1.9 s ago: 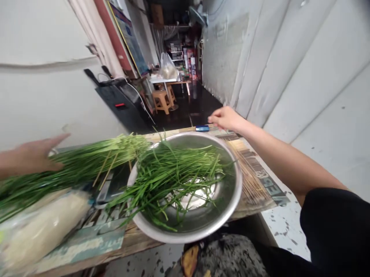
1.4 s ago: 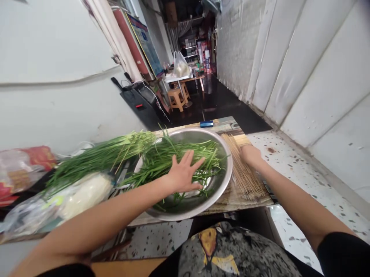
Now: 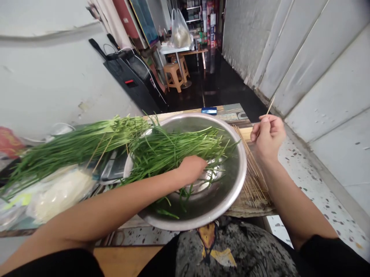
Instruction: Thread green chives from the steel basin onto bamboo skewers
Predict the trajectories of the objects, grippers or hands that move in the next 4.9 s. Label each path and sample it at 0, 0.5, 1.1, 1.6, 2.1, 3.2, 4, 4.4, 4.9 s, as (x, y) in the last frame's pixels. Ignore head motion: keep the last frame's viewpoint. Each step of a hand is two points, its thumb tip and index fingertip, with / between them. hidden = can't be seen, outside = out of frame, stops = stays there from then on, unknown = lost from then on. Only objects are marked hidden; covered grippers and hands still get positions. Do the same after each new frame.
bamboo skewer: (265, 118) (232, 169) (230, 166) (230, 167) (233, 172) (233, 167) stops
small bunch of green chives: (185, 172) (175, 164) (179, 163) (180, 163) (187, 169) (193, 171) (191, 168) stops
left hand: (201, 171)/(200, 172) (205, 139)/(205, 135) (208, 144)/(208, 141) (209, 143)/(208, 143) (216, 150)/(216, 148) (213, 142)/(211, 141) (208, 141)/(208, 139) stops
right hand: (265, 117)/(260, 119) (220, 159)/(210, 152) (221, 157)/(211, 149) (221, 157)/(211, 151) (222, 155)/(216, 159) (226, 158)/(222, 158) (226, 160)/(219, 160) stops

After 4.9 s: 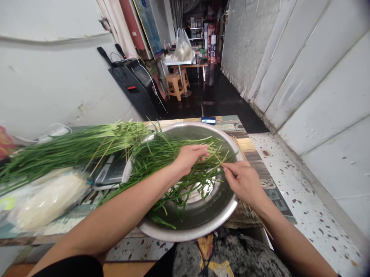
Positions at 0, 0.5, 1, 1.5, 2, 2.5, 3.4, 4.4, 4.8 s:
left hand: (208, 149)/(209, 147) (208, 149)/(209, 147) (208, 149)/(209, 148) (208, 150)/(209, 147) (208, 149)/(209, 148) (208, 150)/(209, 148) (202, 153)/(205, 153) (211, 148)/(212, 146) (212, 147)/(212, 145)

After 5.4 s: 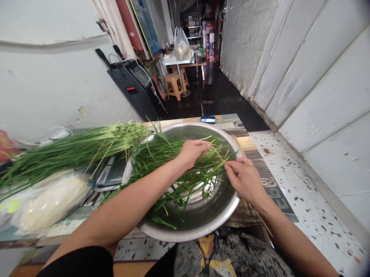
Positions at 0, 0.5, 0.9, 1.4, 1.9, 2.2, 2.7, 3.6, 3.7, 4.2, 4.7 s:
left hand: (213, 146)/(211, 145) (213, 146)/(212, 144) (214, 147)/(212, 145) (217, 152)/(219, 150) (218, 158)/(213, 167) (212, 172)/(204, 172) (213, 182)/(207, 176) (211, 148)/(213, 146) (210, 141)/(213, 144) (211, 142)/(212, 143) (214, 141)/(213, 142)
right hand: (227, 165)/(224, 173) (228, 165)/(225, 174) (228, 166)/(225, 174) (228, 165)/(224, 169) (228, 163)/(223, 164) (227, 164)/(222, 166) (227, 165)/(222, 167) stops

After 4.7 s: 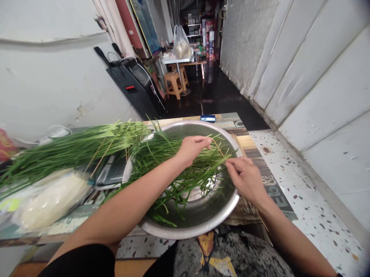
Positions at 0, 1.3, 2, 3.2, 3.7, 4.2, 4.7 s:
left hand: (213, 140)/(213, 141) (212, 140)/(213, 142) (212, 139)/(212, 141) (211, 141)/(212, 143) (220, 154)/(221, 157) (203, 156)/(204, 156) (212, 143)/(213, 143)

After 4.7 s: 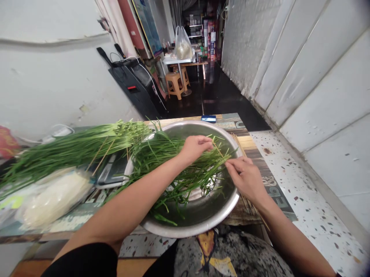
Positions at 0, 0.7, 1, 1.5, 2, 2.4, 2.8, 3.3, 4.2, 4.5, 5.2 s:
left hand: (213, 143)/(213, 143) (212, 143)/(211, 142) (212, 144)/(210, 142) (216, 148)/(214, 146) (216, 148)/(215, 152) (213, 158)/(210, 159) (208, 161)/(205, 161) (209, 151)/(210, 152) (208, 150)/(211, 149) (209, 140)/(213, 139) (213, 140)/(216, 136)
right hand: (227, 164)/(223, 168) (227, 164)/(223, 170) (227, 164)/(223, 170) (228, 163)/(224, 170) (228, 162)/(223, 164) (227, 163)/(221, 165) (227, 165)/(222, 169) (229, 172)/(224, 176) (230, 163)/(225, 166) stops

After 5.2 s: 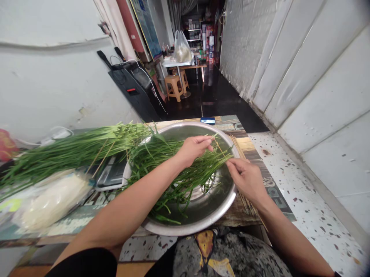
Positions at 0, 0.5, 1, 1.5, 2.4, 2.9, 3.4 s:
left hand: (212, 141)/(215, 138) (213, 143)/(213, 140) (213, 144)/(214, 142) (213, 143)/(214, 141) (215, 144)/(213, 141) (217, 148)/(217, 146) (210, 146)/(210, 145)

